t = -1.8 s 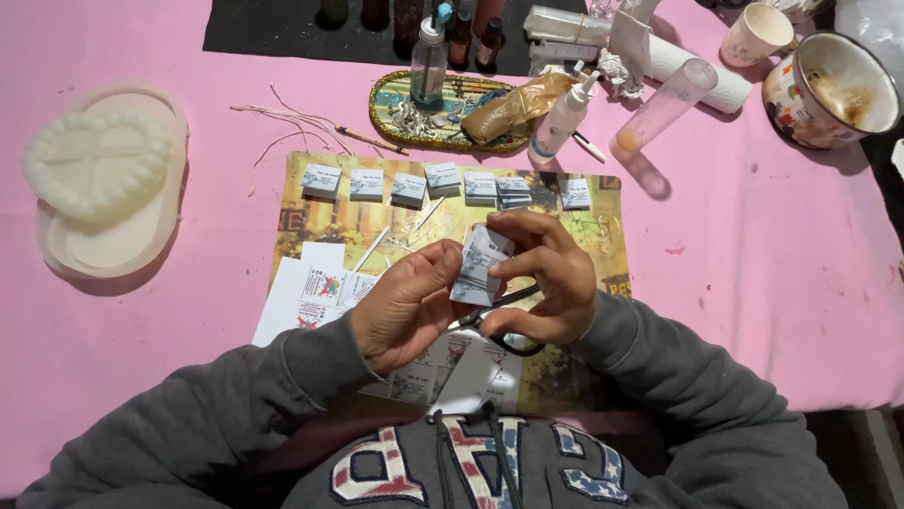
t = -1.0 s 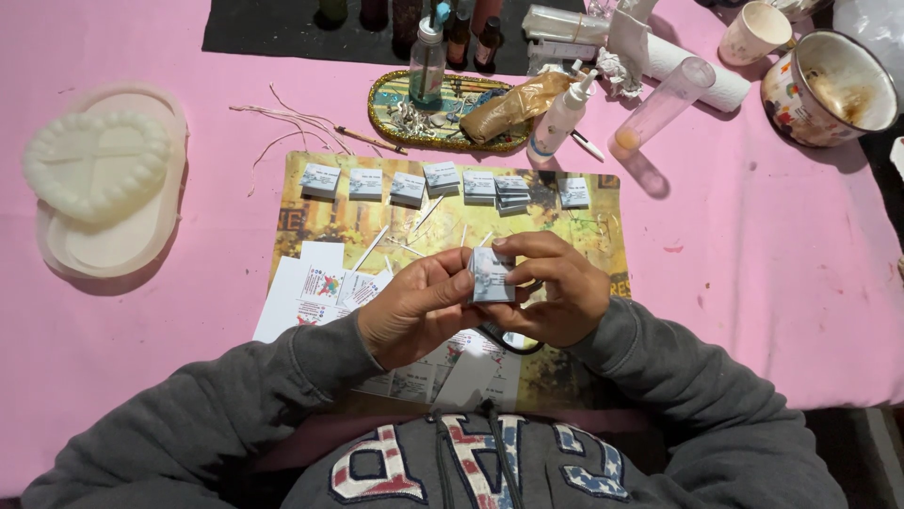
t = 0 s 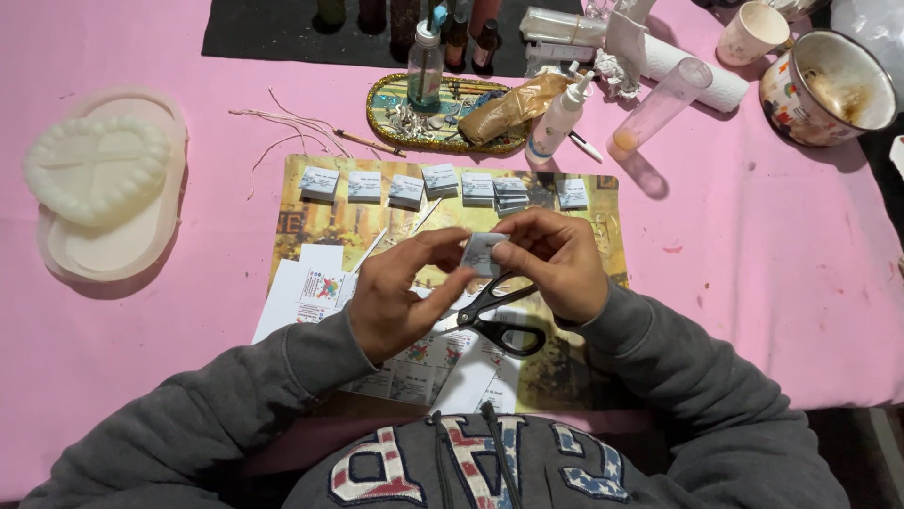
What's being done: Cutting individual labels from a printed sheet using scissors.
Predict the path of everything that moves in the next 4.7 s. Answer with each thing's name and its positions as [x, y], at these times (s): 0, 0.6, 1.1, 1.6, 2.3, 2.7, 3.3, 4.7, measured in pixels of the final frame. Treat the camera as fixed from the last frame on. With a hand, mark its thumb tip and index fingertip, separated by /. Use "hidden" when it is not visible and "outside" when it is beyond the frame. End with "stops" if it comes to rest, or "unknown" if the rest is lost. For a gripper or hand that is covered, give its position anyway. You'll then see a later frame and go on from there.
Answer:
small folded grey label: [484, 253] [503, 216] [543, 193] stops
black-handled scissors: [480, 315] [480, 315] [480, 315] [480, 315] [463, 310] [462, 308] [497, 292] [534, 230]
printed sheet of labels: [412, 356] [412, 356] [412, 356] [412, 356] [412, 356] [412, 356] [412, 356] [396, 337]
left hand: [472, 278]/[465, 232] [478, 305]/[452, 196] [468, 272]/[454, 272] [464, 278]/[439, 284] [434, 300]/[427, 286] [459, 287]/[449, 239] [455, 283]/[441, 274] [383, 297]/[392, 272]
right hand: [502, 251]/[496, 235] [514, 224]/[504, 212] [547, 193]/[565, 170] [529, 194]/[553, 175] [487, 324]/[483, 298] [509, 326]/[477, 295] [549, 299]/[532, 286] [579, 260]/[555, 216]

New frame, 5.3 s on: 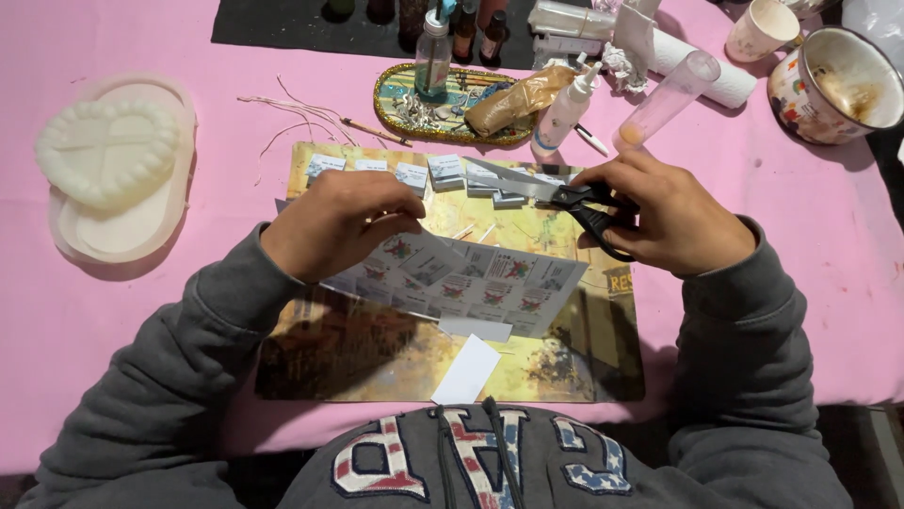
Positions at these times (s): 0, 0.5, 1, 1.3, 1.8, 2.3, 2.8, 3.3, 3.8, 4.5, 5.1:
black-handled scissors: [562, 195] [513, 227] [529, 211] [559, 184] [536, 201] [489, 269] stops
printed sheet of labels: [445, 286] [437, 310] stops
unfolded label with colourful logo: [418, 259] [440, 239] [447, 266] [461, 228] [442, 185] [446, 196] [446, 197] [442, 193] [440, 191] [441, 193] [446, 204]
left hand: [413, 227]/[416, 210] [420, 210]/[432, 194] [437, 218]/[442, 187] [414, 261]/[415, 230] [420, 205]/[418, 189] [418, 213]/[418, 196] [420, 214]/[420, 199] [414, 210]/[414, 196] [412, 206]/[409, 196] [413, 208]/[410, 205] [420, 216]/[419, 213]
right hand: [605, 233]/[579, 182] [540, 255]/[520, 215] [502, 261]/[521, 232] [522, 234]/[543, 207] [515, 243]/[504, 230] [514, 334]/[465, 283] [511, 334]/[465, 287] [501, 328]/[464, 293] [490, 322]/[466, 293] [482, 316]/[468, 293] [468, 311]/[469, 294]

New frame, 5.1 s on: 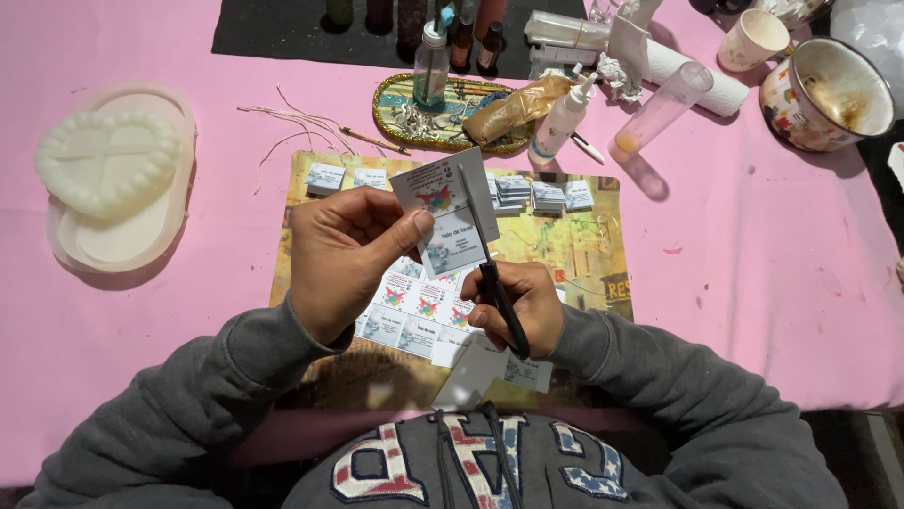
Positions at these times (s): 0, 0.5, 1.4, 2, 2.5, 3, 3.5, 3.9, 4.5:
black-handled scissors: [489, 269] [492, 270] [492, 271] [552, 235] [511, 263] [499, 269] stops
unfolded label with colourful logo: [446, 209] [449, 219] [451, 225] [439, 229] [434, 223] [429, 219] [436, 225] stops
left hand: [421, 221]/[421, 219] [426, 227]/[423, 230] [430, 233]/[429, 233] [429, 233]/[426, 222] [425, 225]/[422, 196] [418, 226]/[422, 192] [425, 230]/[429, 201] stops
right hand: [469, 316]/[470, 299] [468, 310]/[469, 300] [465, 305]/[470, 308] [514, 266]/[505, 264] [530, 326]/[481, 292] [514, 332]/[473, 298] stops

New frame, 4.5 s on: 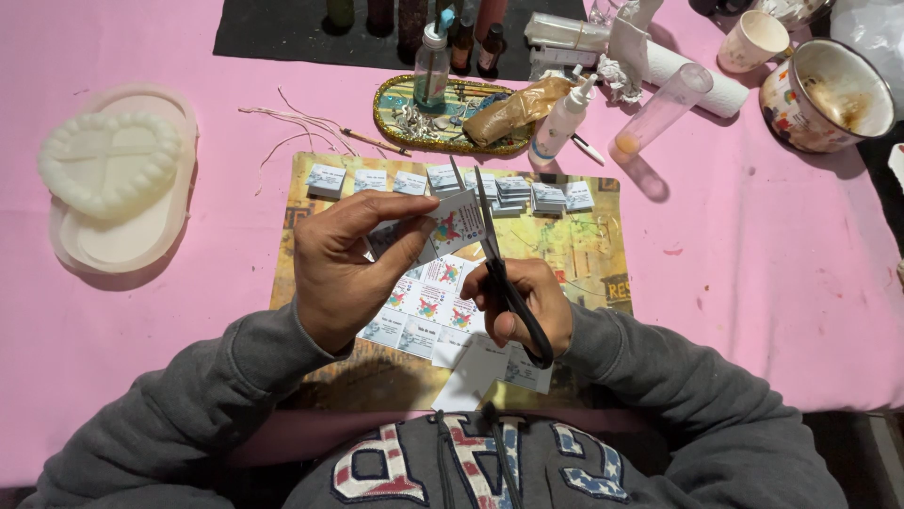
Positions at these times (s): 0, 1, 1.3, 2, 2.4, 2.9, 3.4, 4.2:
black-handled scissors: [496, 267] [496, 267] [497, 267] [496, 264] [496, 264] [502, 269] [546, 252] [495, 278]
unfolded label with colourful logo: [436, 228] [436, 228] [435, 226] [433, 224] [434, 227] [436, 232] [446, 268] [443, 194]
left hand: [426, 233]/[430, 202] [425, 230]/[429, 203] [424, 231]/[428, 204] [421, 231]/[425, 200] [423, 231]/[426, 201] [423, 234]/[426, 205] [452, 268]/[456, 214] [419, 215]/[418, 204]
right hand: [508, 329]/[472, 297] [507, 327]/[471, 295] [500, 323]/[473, 295] [488, 317]/[477, 294] [486, 317]/[478, 295] [491, 324]/[480, 299] [488, 286]/[519, 261] [507, 343]/[471, 305]

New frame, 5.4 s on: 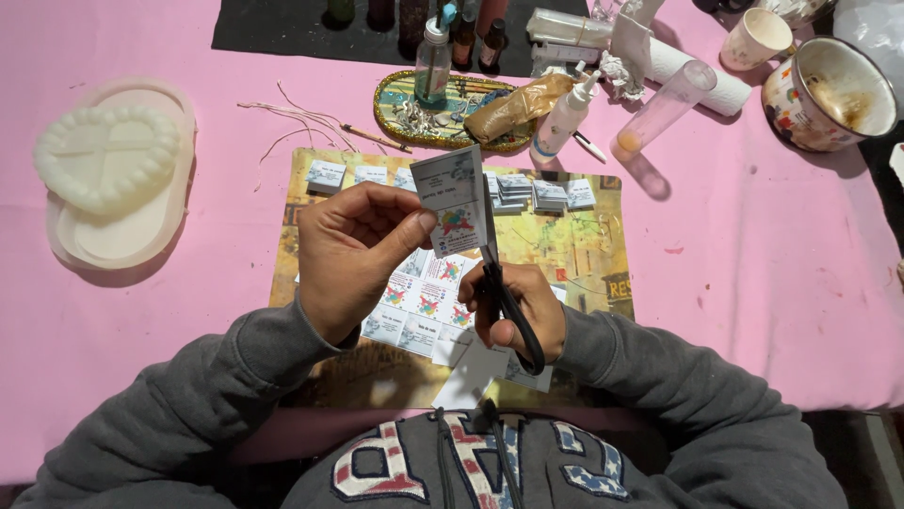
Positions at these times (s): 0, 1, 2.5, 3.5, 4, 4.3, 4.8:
black-handled scissors: [493, 273] [493, 272] [494, 266] [500, 269] [503, 270] [511, 271] [516, 262]
unfolded label with colourful logo: [452, 202] [451, 203] [450, 203] [458, 214] [461, 220] [461, 226] [436, 214]
left hand: [427, 221]/[424, 209] [426, 222]/[423, 210] [426, 222]/[425, 216] [434, 231]/[430, 226] [436, 238]/[432, 232] [436, 240]/[436, 232] [409, 222]/[407, 197]
right hand: [507, 337]/[469, 301] [507, 336]/[468, 301] [485, 316]/[477, 300] [478, 311]/[477, 301] [480, 315]/[480, 305] [492, 321]/[485, 303] [541, 327]/[493, 298]

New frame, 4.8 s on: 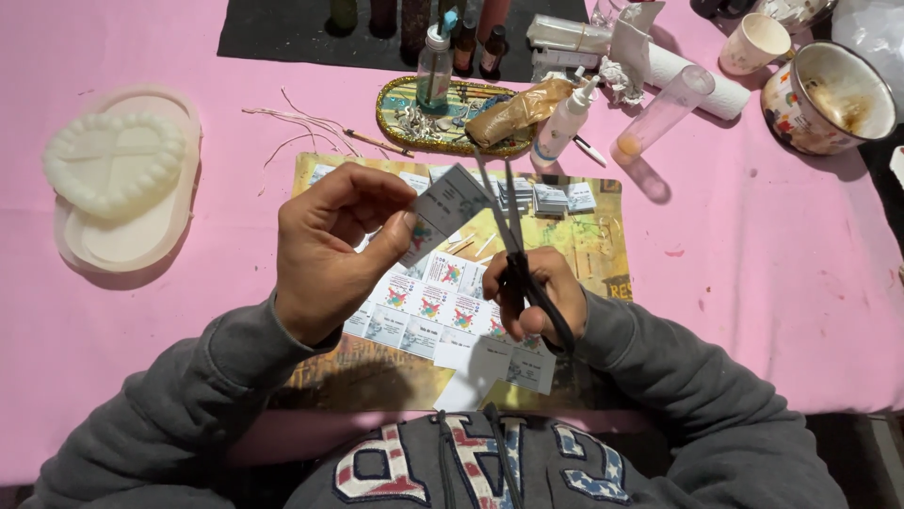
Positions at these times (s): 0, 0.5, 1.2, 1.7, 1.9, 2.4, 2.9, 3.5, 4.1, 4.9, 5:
black-handled scissors: [517, 263] [504, 271] [504, 268] [504, 268] [503, 268] [502, 267] [501, 267] [501, 266] [500, 266] [474, 314] [473, 314]
left hand: [409, 224]/[407, 198] [411, 229]/[419, 204] [416, 233]/[424, 210] [416, 233]/[424, 210] [416, 232]/[424, 209] [415, 231]/[423, 209] [413, 232]/[422, 210] [412, 233]/[420, 207] [411, 233]/[419, 209] [412, 208]/[407, 186] [417, 210]/[412, 191]
right hand: [541, 328]/[494, 299] [522, 337]/[487, 308] [516, 330]/[485, 304] [515, 331]/[484, 303] [516, 331]/[484, 303] [515, 331]/[485, 303] [504, 326]/[486, 306] [495, 321]/[486, 299] [486, 317]/[487, 306] [514, 338]/[474, 295] [513, 334]/[473, 297]

